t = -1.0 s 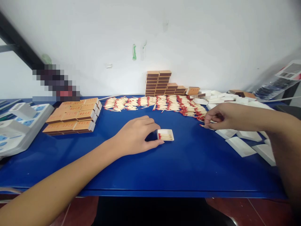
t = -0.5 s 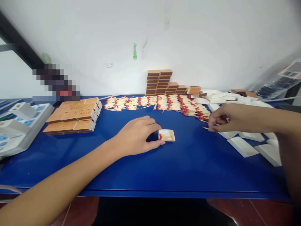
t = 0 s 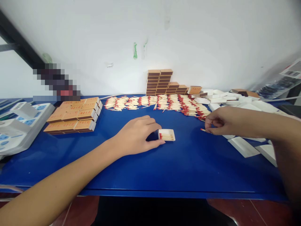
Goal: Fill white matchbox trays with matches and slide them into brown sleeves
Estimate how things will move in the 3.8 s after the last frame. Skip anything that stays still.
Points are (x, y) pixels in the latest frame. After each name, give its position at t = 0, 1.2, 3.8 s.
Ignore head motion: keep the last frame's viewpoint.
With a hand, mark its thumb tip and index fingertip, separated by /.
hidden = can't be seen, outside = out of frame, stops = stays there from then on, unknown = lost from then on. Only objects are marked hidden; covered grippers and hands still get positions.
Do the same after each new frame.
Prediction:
red-tipped match: (205, 131) (178, 149) hidden
right hand: (204, 130)/(216, 131) (176, 146)/(180, 144) (198, 125)/(205, 128)

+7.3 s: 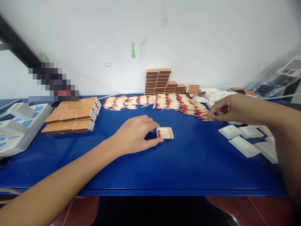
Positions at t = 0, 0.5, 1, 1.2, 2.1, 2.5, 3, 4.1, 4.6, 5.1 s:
red-tipped match: hidden (206, 122) (206, 122) (206, 122) (189, 127) (187, 129) (167, 133) hidden hidden hidden
right hand: (207, 120)/(211, 120) (205, 123)/(218, 121) unknown

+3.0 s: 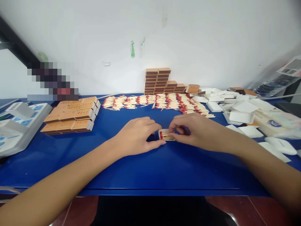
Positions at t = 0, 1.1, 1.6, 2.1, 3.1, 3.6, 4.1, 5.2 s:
right hand: (169, 135)/(174, 138) (186, 121)/(186, 120) unknown

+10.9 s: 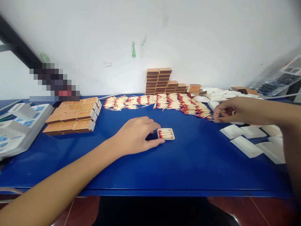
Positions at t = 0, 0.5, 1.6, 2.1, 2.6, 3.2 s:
red-tipped match: hidden hidden (204, 120) (202, 120) (199, 120) (167, 131)

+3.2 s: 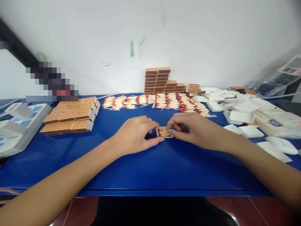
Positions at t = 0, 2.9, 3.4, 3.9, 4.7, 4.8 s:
small bunch of red-tipped matches: hidden hidden (200, 122) (199, 123) (189, 126) (189, 126)

